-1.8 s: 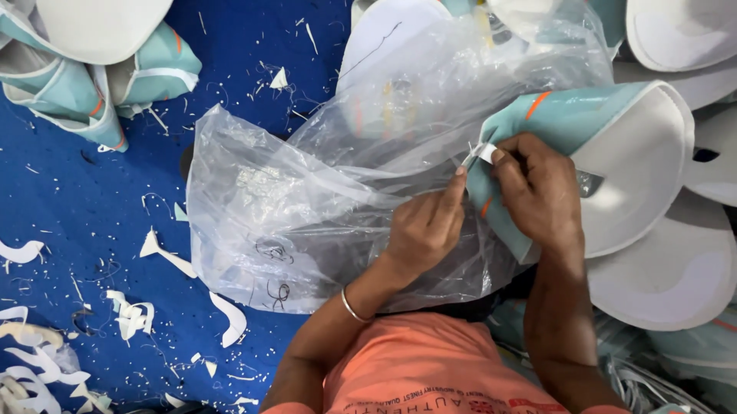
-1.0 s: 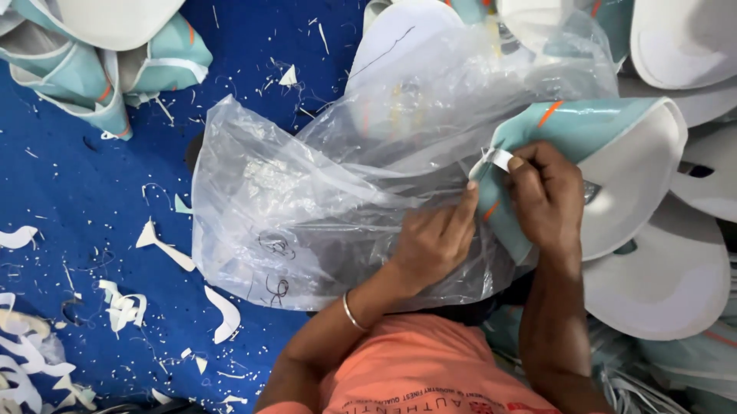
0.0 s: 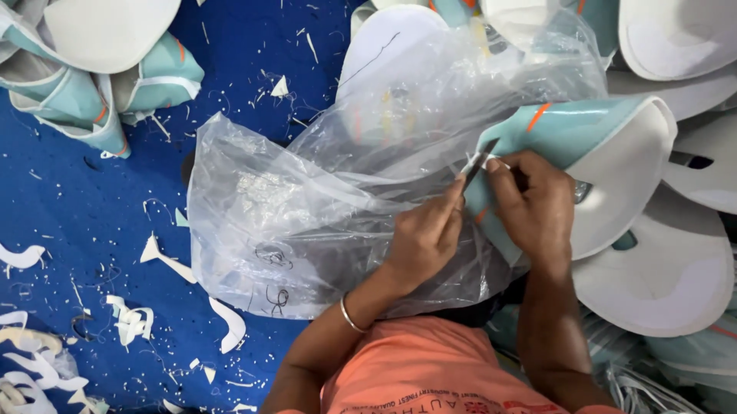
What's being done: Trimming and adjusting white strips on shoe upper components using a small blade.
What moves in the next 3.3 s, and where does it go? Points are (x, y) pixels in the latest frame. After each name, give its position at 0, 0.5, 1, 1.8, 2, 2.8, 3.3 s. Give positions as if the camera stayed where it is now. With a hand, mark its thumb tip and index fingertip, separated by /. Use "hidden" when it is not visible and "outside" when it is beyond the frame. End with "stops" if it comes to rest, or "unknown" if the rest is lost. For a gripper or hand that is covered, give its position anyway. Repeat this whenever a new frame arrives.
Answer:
small flat metal blade: (479, 163) (483, 170) (484, 170) (486, 169) (489, 168) (485, 177) (439, 119)
left hand: (456, 204)/(459, 171) (475, 217)/(471, 178) (477, 215)/(474, 178) (471, 219)/(471, 184) (473, 227)/(473, 189) (472, 226)/(471, 190) (447, 166)/(450, 141)
right hand: (490, 159)/(498, 163) (504, 164)/(499, 171) (504, 164)/(501, 172) (512, 166)/(503, 174) (516, 164)/(507, 175) (521, 165)/(508, 173) (600, 181)/(623, 177)

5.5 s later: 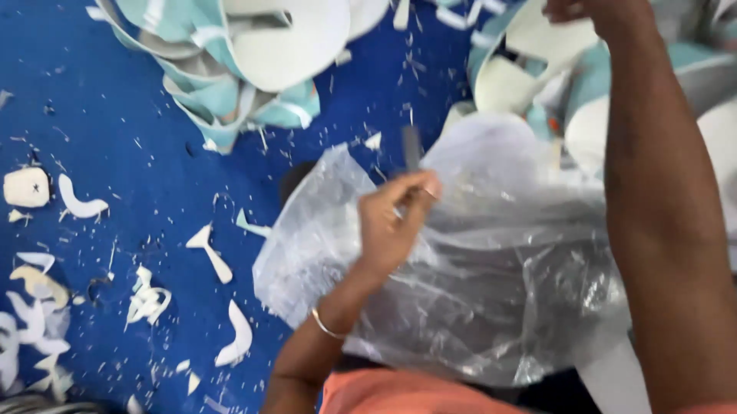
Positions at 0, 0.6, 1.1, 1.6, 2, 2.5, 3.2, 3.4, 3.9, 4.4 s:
small flat metal blade: (411, 149) (429, 189) (489, 222) (546, 276) (547, 274) (550, 271) (565, 314) (559, 305) (564, 310) (562, 319)
teal and white shoe upper: (532, 55) (570, 25) (696, 332) (650, 364) (659, 363) (673, 373) (663, 355) (671, 359) (676, 357) (683, 364)
left hand: (439, 188)/(443, 176) (449, 226)/(452, 212) (497, 266)/(505, 252) (551, 318)/(557, 305) (557, 325)/(562, 308) (557, 320)/(558, 305) (537, 348)/(549, 320) (529, 340)/(547, 313) (528, 337)/(560, 321) (539, 347)/(556, 330)

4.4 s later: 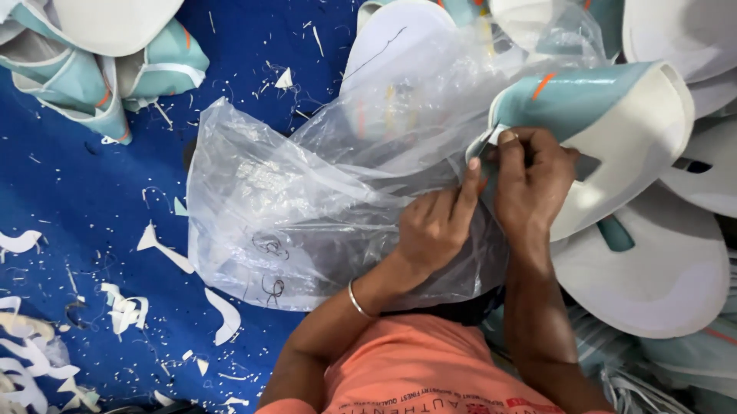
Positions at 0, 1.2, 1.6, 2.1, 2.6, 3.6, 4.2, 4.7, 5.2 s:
small flat metal blade: (483, 149) (467, 92) (484, 157) (487, 159) (497, 162) (495, 161) (493, 165) (472, 170) (482, 175)
teal and white shoe upper: (588, 140) (586, 146) (579, 142) (582, 143) (568, 142) (580, 142) (573, 142) (578, 146) (583, 149)
left hand: (471, 188)/(475, 161) (456, 153)/(458, 127) (461, 196)/(477, 163) (469, 201)/(479, 163) (480, 218)/(485, 176) (485, 209)/(487, 171) (484, 217)/(485, 179) (455, 200)/(458, 170) (463, 213)/(465, 181)
right hand: (507, 133)/(503, 141) (510, 151)/(512, 153) (510, 152)/(511, 153) (513, 152)/(510, 155) (530, 152)/(525, 159) (514, 150)/(519, 156) (520, 147)/(524, 154) (497, 166)/(510, 162) (519, 155)/(526, 161)

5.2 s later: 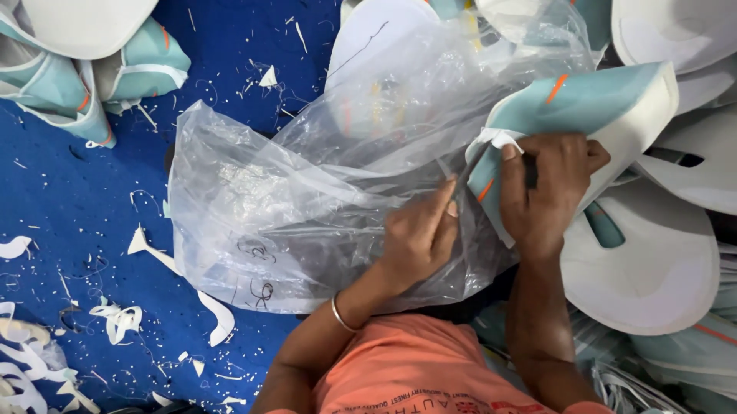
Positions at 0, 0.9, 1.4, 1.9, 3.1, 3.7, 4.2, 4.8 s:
small flat metal blade: (470, 168) (475, 155) (480, 151) (482, 166) outside (447, 117) (465, 136) (462, 174)
teal and white shoe upper: (573, 138) (558, 137) (558, 134) (559, 129) hidden hidden hidden hidden
teal and white shoe upper: (675, 31) (675, 31) (675, 31) (675, 31) hidden (607, 156) (597, 165) (586, 169)
left hand: (452, 208)/(452, 176) (462, 205)/(461, 167) (467, 200)/(465, 162) (457, 216)/(457, 184) (300, 26)/outside (494, 167)/(490, 138) (506, 188)/(504, 161) (454, 220)/(453, 185)
right hand: (507, 146)/(515, 152) (515, 144)/(520, 152) (516, 145)/(518, 155) (529, 140)/(529, 149) unknown

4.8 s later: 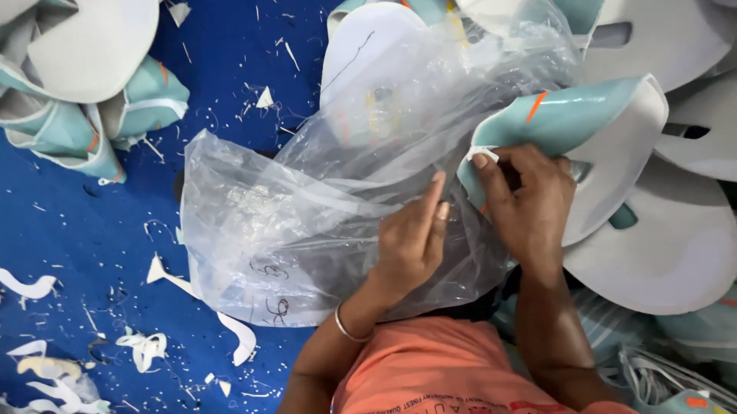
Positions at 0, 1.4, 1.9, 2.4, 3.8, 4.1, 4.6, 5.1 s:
small flat metal blade: (447, 163) (469, 163) (474, 167) (468, 165) (471, 174) (459, 176) (467, 174) (471, 185)
teal and white shoe upper: (569, 149) (569, 154) (561, 153) (561, 155) (555, 154) stops
left hand: (444, 208)/(438, 174) (447, 211)/(460, 179) (462, 218)/(465, 183) (455, 215)/(455, 179) (458, 220)/(459, 187) (449, 222)/(447, 189) (467, 225)/(458, 189) (475, 232)/(466, 196)
right hand: (478, 157)/(490, 159) (496, 157)/(495, 159) (504, 161)/(500, 163) (491, 155)/(496, 155) (498, 166)/(501, 167) (475, 175)/(484, 178) (495, 160)/(499, 166) (503, 156)/(501, 163)

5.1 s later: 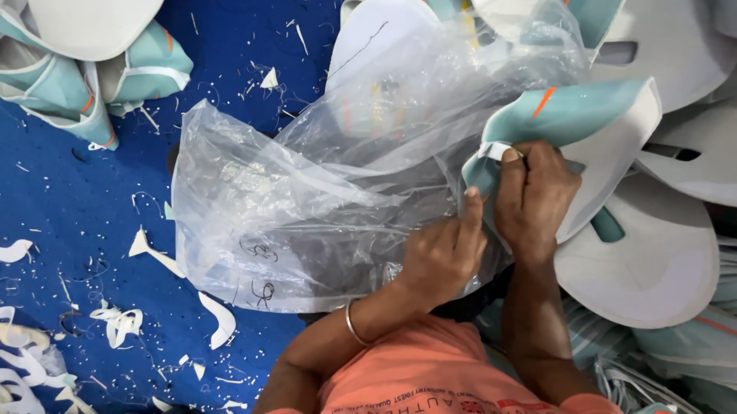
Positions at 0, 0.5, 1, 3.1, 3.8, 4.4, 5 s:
small flat metal blade: (478, 179) (471, 180) (474, 176) (408, 89) (489, 114) (441, 142) (505, 148)
teal and white shoe upper: hidden hidden hidden (687, 170) (623, 160) (595, 171) (602, 152)
left hand: (477, 227)/(473, 189) (467, 225)/(468, 192) (473, 226)/(470, 189) (452, 144)/(449, 124) (517, 176)/(520, 157) (434, 180)/(434, 149) (483, 186)/(498, 150)
right hand: (512, 152)/(509, 159) (513, 151)/(510, 157) (515, 150)/(512, 155) (692, 172)/outside (530, 171)/(531, 166) (492, 156)/(508, 160) (544, 135)/(537, 140)

